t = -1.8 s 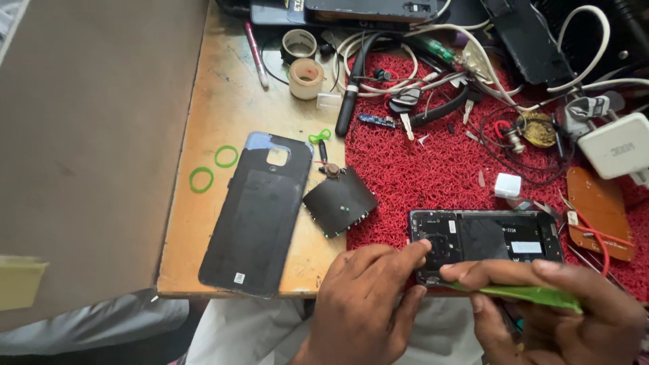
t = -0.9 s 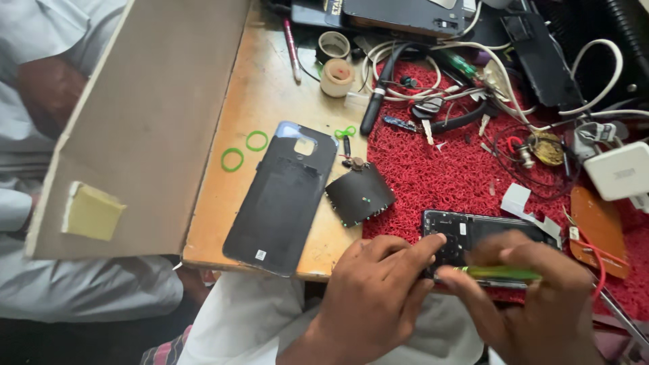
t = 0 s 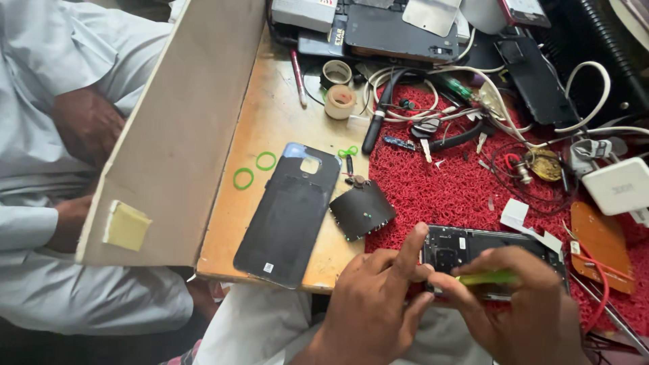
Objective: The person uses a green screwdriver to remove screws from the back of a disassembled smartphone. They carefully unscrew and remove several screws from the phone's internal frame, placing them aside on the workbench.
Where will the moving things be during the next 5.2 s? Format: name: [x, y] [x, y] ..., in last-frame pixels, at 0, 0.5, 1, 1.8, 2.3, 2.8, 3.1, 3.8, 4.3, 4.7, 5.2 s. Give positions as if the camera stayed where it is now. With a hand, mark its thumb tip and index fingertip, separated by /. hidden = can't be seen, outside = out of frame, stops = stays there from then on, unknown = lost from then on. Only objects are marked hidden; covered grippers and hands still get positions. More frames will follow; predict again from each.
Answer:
green screwdriver: [483, 278] [466, 296] [473, 297] [460, 298] [520, 231] [411, 235] [407, 227] [410, 234] [490, 219] outside [570, 342]
left hand: [428, 303]/[415, 226] [429, 302]/[417, 227] [428, 301]/[424, 234] [427, 297]/[428, 242] [427, 301]/[426, 272] [424, 299]/[421, 277] [425, 299]/[423, 277] [424, 298]/[419, 283] [428, 307]/[426, 280] outside [456, 347]/[452, 338]
right hand: [447, 287]/[478, 260] [465, 317]/[494, 295] [449, 292]/[484, 275] [455, 307]/[480, 287] [477, 228]/[489, 230] [393, 241]/[390, 222] [397, 231]/[400, 217] [393, 240]/[393, 224] [443, 238]/[452, 222] outside outside/[553, 354]

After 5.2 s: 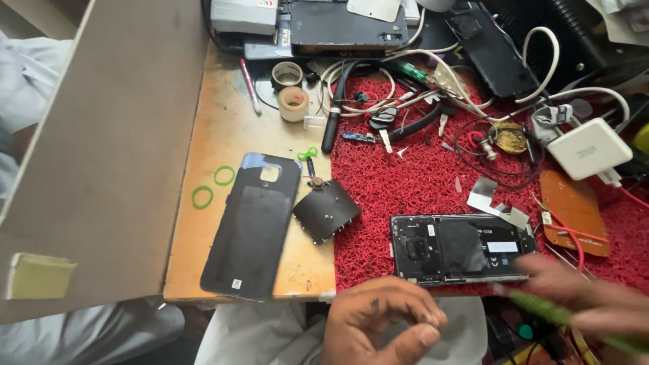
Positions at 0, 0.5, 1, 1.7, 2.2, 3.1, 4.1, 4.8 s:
green screwdriver: [553, 312] [555, 338] [551, 336] [555, 337] [555, 337] [549, 332] [472, 219] [472, 220]
left hand: [432, 336]/[429, 327] [423, 334]/[418, 324] [426, 333]/[422, 324] [430, 339]/[425, 326] [428, 336]/[424, 323] [426, 332]/[421, 319] [421, 293]/[414, 269] [419, 288]/[414, 272]
right hand: [572, 347]/[538, 326] [587, 329]/[550, 308] [592, 319]/[555, 312] [592, 323]/[557, 311] [594, 330]/[561, 319] [545, 327]/[535, 306] [457, 233]/[489, 183] [458, 234]/[489, 185]

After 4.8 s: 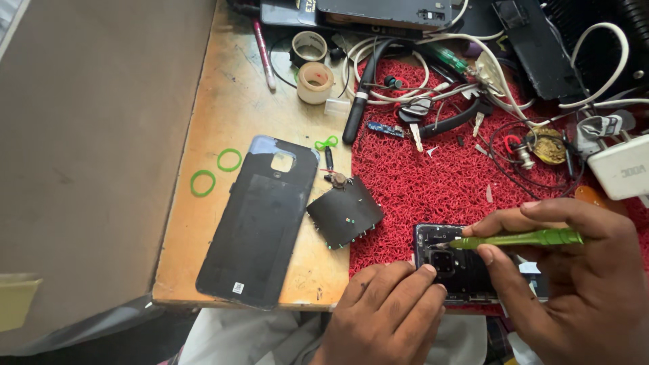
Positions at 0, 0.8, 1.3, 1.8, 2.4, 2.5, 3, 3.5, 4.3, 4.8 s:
green screwdriver: [512, 240] [546, 265] [545, 276] [547, 281] [545, 254] [533, 253] [514, 253] [511, 251] [505, 247] [539, 263]
left hand: [438, 305]/[436, 287] [443, 275]/[427, 236] [432, 275]/[430, 242] [433, 279]/[431, 244] [434, 293]/[427, 255] [437, 299]/[431, 264] [441, 308]/[432, 272] [442, 308]/[431, 275] [441, 306]/[432, 273] [429, 275]/[430, 238]
right hand: [491, 253]/[540, 205] [533, 266]/[538, 242] [535, 280]/[543, 255] [549, 284]/[550, 261] [524, 264]/[560, 223] [511, 261]/[558, 214] [493, 263]/[532, 213] [490, 260]/[517, 212] [484, 260]/[514, 211] [526, 271]/[551, 225]

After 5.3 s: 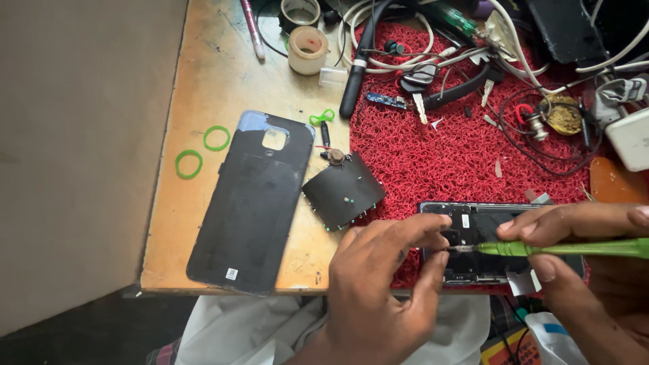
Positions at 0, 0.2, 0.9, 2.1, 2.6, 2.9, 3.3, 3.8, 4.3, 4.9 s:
green screwdriver: [553, 248] [558, 253] [556, 259] [532, 216] [519, 216] [512, 211] [505, 207] [506, 222] [482, 214] [489, 207]
left hand: [438, 259]/[440, 219] [442, 264]/[442, 224] [444, 267]/[441, 229] [432, 277]/[432, 234] [432, 278]/[431, 235] [430, 279]/[431, 248] [427, 284]/[426, 254] [422, 281]/[422, 252] [425, 283]/[427, 253] [423, 287]/[427, 251]
right hand: [540, 263]/[586, 209] [527, 245]/[534, 220] [535, 265]/[544, 242] [506, 232]/[550, 176] [500, 235]/[543, 185] [481, 222]/[534, 179] [461, 225]/[514, 188] [454, 223]/[487, 190] [463, 233]/[506, 201] [458, 224]/[511, 184]

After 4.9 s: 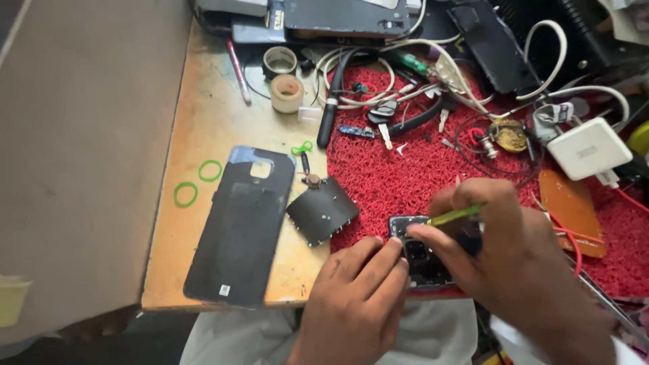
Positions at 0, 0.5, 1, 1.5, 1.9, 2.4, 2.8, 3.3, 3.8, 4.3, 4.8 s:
green screwdriver: [448, 217] [437, 222] [439, 217] [369, 188] [368, 179] [488, 270] [469, 302] [554, 310] [554, 313] [552, 316] [555, 273]
left hand: [402, 295]/[402, 261] [401, 294]/[401, 261] [402, 290]/[400, 259] [403, 296]/[403, 263] [407, 286]/[404, 258] [450, 309]/[445, 297] [436, 319]/[433, 303] [424, 310]/[429, 305] [427, 308]/[433, 305] [429, 306]/[432, 304] [421, 297]/[416, 271]
right hand: [425, 234]/[462, 195] [421, 236]/[445, 204] [436, 229]/[455, 197] [367, 203]/[363, 188] [368, 194]/[373, 187] [468, 299]/[459, 293] [465, 316]/[455, 303] [562, 312]/[535, 290] [533, 309]/[527, 294] [532, 311]/[527, 298] [530, 279]/[532, 252]

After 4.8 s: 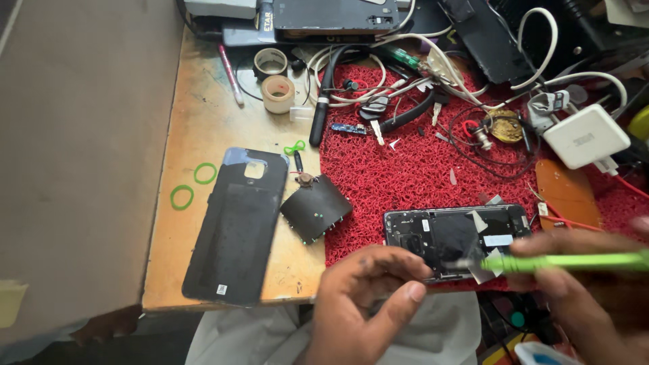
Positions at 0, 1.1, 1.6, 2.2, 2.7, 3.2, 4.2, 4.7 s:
green screwdriver: [553, 263] [482, 217] [486, 223] [488, 227] [503, 235] [499, 251] [481, 219] [475, 221]
left hand: [418, 290]/[413, 265] [414, 292]/[391, 220] [417, 261]/[390, 201] [407, 256]/[392, 208] [407, 260]/[399, 215] [411, 264]/[405, 216] [408, 267]/[389, 205] [408, 266]/[391, 206]
right hand: [528, 270]/[529, 242] [467, 234]/[501, 187] [493, 230]/[517, 187] [493, 235]/[522, 188] [490, 246]/[538, 201] [476, 270]/[521, 217] [463, 240]/[494, 191] [460, 243]/[488, 197]

